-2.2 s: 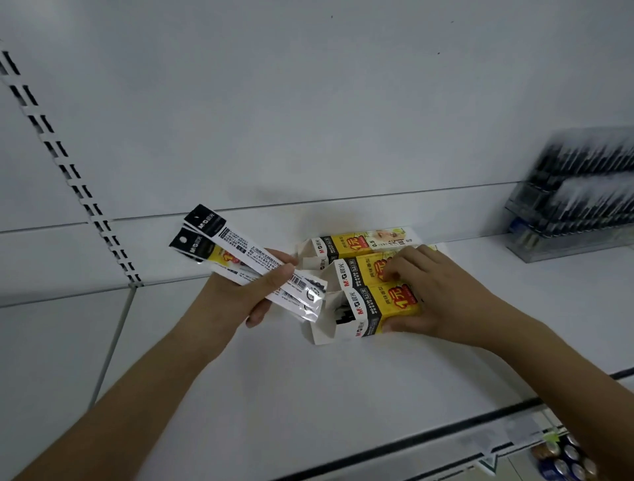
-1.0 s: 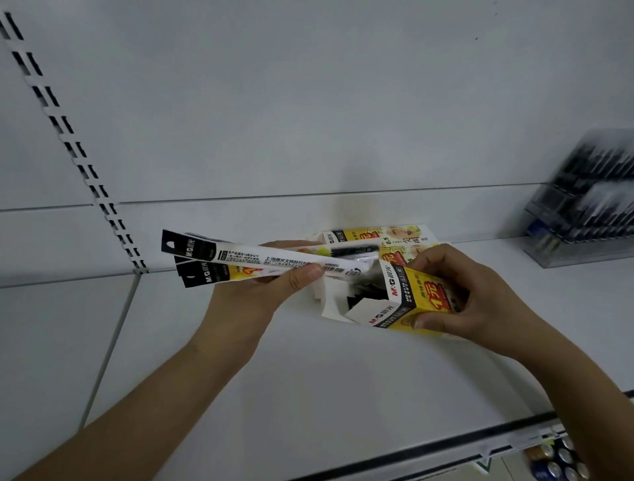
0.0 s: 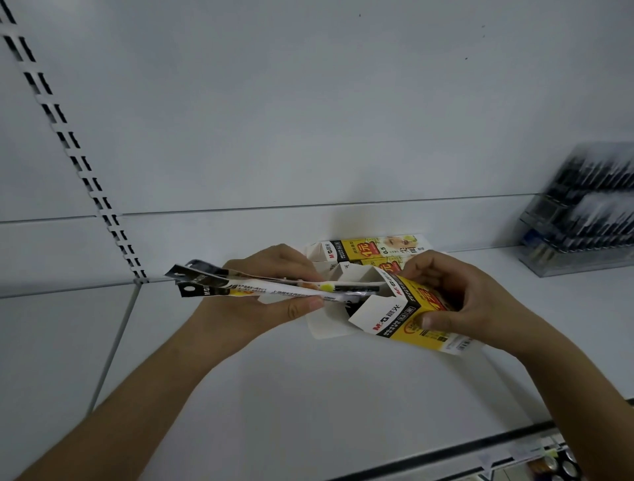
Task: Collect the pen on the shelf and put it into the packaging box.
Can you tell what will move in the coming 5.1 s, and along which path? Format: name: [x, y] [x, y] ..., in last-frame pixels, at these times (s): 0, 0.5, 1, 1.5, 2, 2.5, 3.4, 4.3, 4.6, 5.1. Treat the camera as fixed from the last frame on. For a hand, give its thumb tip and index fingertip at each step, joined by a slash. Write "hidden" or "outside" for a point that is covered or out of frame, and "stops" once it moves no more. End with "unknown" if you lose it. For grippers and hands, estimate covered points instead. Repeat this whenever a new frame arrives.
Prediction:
yellow pen packaging box: [408, 312] [396, 328] [391, 342] [400, 332] [382, 340] [400, 323] [328, 324] stops
bunch of packaged pens: [272, 286] [269, 261] [285, 300] [340, 302] hidden hidden hidden hidden hidden hidden
left hand: [320, 299]/[328, 286] [327, 299]/[333, 281] [343, 335]/[354, 294] [320, 309]/[329, 298] [340, 335]/[346, 322] [332, 328]/[337, 319] [49, 427]/[67, 389] outside outside outside
right hand: [418, 320]/[400, 278] [397, 335]/[386, 289] [391, 348]/[379, 300] [401, 338]/[390, 290] [380, 357]/[373, 305] [401, 345]/[392, 296] outside outside outside outside

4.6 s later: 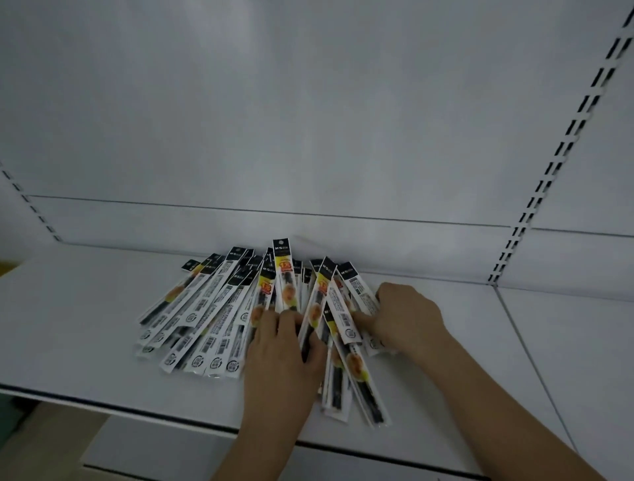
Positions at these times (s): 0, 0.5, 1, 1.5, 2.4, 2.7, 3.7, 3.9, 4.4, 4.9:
bunch of packaged pens: [365, 303] [363, 279] [356, 268] [343, 270] [356, 270] [373, 263] [445, 276] [422, 274] [415, 302] [549, 330]
few pens in white sleeves: [302, 293] [310, 275] [324, 257] [307, 259] [313, 272] [319, 271] [376, 296] [363, 300] [332, 308] hidden
left hand: [313, 338]/[306, 331] [304, 301]/[304, 300] [332, 289]/[338, 316] [332, 286]/[343, 297] [336, 290]/[346, 296] [344, 301]/[348, 296] [386, 309]/[371, 308] [429, 303]/[414, 287] [427, 296]/[428, 303] [584, 333]/[583, 334]
right hand: [348, 307]/[377, 310] [352, 276]/[360, 292] [348, 261]/[337, 252] [336, 279]/[329, 265] [337, 281]/[336, 280] [359, 256]/[340, 269] [409, 290]/[420, 295] [411, 308]/[423, 312] [426, 355]/[437, 313] outside

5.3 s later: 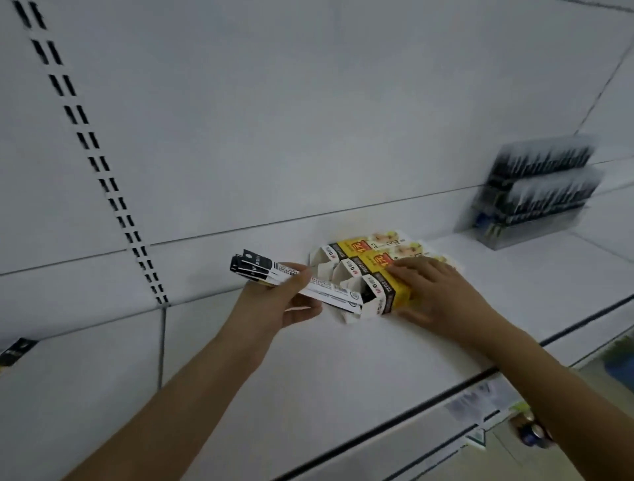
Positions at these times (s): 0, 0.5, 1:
yellow pen packaging box: [396, 289] [417, 274] [444, 219]
bunch of packaged pens: [295, 283] [295, 274] [293, 259]
left hand: [310, 275]/[310, 273] [302, 266]/[308, 264] [292, 256]/[302, 249]
right hand: [392, 310]/[388, 270] [394, 314]/[398, 277] [422, 271]/[431, 235]

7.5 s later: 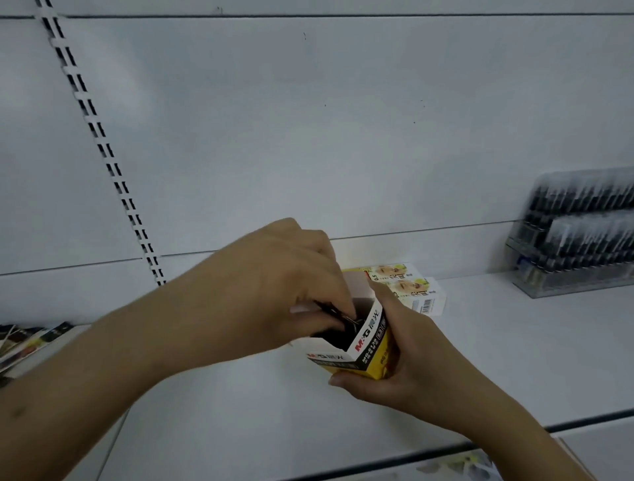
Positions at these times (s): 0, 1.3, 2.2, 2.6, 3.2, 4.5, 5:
yellow pen packaging box: [357, 342] [370, 328] [381, 350] hidden hidden hidden hidden
bunch of packaged pens: [337, 315] [353, 322] hidden hidden hidden hidden hidden
left hand: [345, 314]/[331, 313] [356, 345]/[365, 341] [281, 392]/[281, 346] [125, 429]/[136, 394] outside outside outside
right hand: [325, 389]/[333, 286] [343, 365]/[353, 290] [302, 304]/[300, 269] [25, 291]/[44, 252] outside outside outside

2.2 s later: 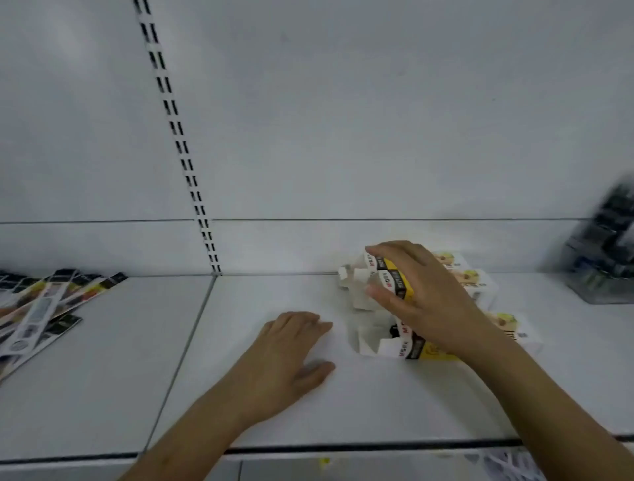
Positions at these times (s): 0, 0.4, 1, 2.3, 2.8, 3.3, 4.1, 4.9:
left hand: [334, 364]/[333, 321] [191, 374]/[198, 344] outside outside outside outside outside outside
right hand: [367, 283]/[364, 249] [116, 238]/[129, 204] outside/[29, 285] outside outside outside outside outside/[9, 203]

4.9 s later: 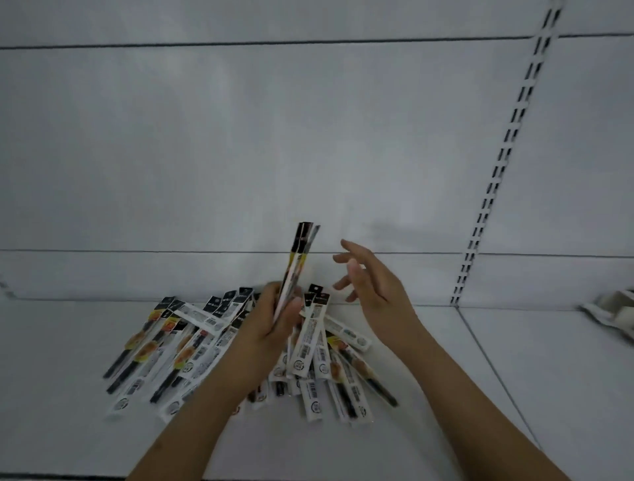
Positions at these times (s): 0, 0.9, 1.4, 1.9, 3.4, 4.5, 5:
bunch of packaged pens: [295, 270] outside outside outside outside hidden hidden
left hand: [298, 300]/[305, 292] outside outside outside outside unknown
right hand: [350, 259]/[343, 240] outside outside outside outside outside outside

